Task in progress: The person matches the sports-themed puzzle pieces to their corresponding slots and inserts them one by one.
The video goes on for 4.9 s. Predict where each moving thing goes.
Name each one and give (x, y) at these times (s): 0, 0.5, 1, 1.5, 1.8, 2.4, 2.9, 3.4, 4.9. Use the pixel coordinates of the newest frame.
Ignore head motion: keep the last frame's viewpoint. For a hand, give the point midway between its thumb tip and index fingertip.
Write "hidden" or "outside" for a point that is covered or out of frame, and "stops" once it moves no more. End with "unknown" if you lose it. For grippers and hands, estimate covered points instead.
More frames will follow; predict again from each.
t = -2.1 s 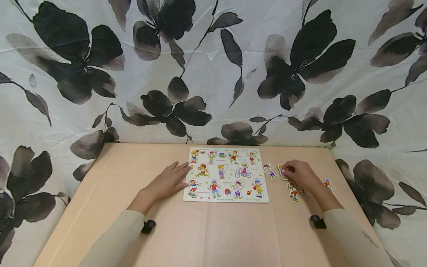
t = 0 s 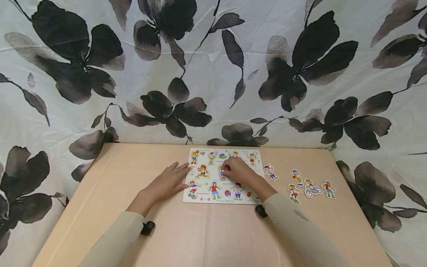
right hand: (221, 173) (219, 172) (235, 165) (257, 167) (272, 171) (296, 174) (303, 175) (294, 175) (310, 187)

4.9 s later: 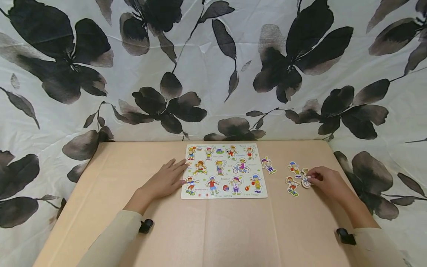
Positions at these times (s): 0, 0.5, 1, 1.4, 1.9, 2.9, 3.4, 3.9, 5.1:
cyclist puzzle piece: (308, 179) (291, 171) (264, 166) (247, 166) (241, 166) stops
right hand: (308, 179) (291, 171) (264, 166) (247, 166) (240, 167) (250, 163) (268, 163) (282, 173) (289, 184)

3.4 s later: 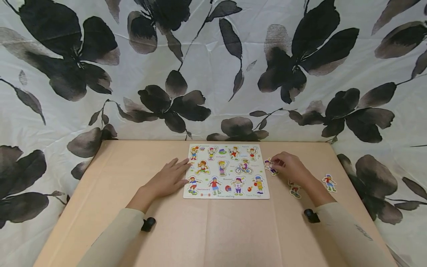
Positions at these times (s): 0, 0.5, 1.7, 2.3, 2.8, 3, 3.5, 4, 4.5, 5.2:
skateboarder puzzle piece: (294, 188) (294, 188) (292, 186) (265, 179) (235, 180) (225, 181) (206, 183) (195, 185) stops
right hand: (271, 165) (285, 174) (292, 186) (265, 177) (232, 178) (221, 179) (201, 182) (193, 183) (190, 185) (198, 181)

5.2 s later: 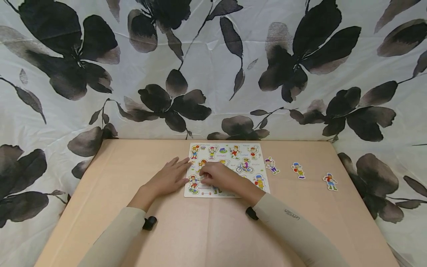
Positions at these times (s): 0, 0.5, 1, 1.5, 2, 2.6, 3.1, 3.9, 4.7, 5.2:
red-shirted roller skater puzzle piece: (330, 182) (330, 182) (330, 182) (330, 182) (330, 182) (331, 182) (323, 178) (289, 173) (249, 174) (227, 180)
right hand: (199, 180) (224, 177) (265, 174) (303, 176) (325, 178) (331, 183) (324, 179) (290, 173) (247, 175) (224, 180)

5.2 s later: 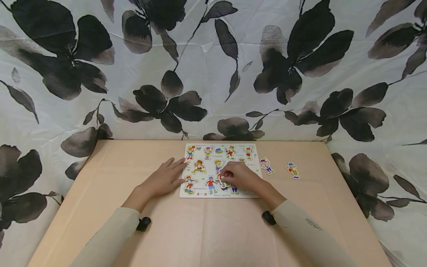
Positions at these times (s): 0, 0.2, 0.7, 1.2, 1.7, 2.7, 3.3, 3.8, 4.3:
red-shirted roller skater puzzle piece: (222, 179) (217, 182) (212, 187) stops
right hand: (220, 179) (213, 183) (208, 188) (207, 188) (216, 182) (262, 165) (265, 167) (266, 167) (262, 169)

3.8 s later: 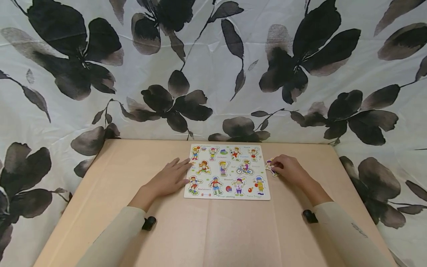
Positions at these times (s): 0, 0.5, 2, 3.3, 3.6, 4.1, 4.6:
child in purple shorts puzzle piece: (272, 168) (267, 171) (239, 187) stops
right hand: (271, 169) (267, 171) (239, 187) (255, 178) (269, 174) (292, 171) (300, 173)

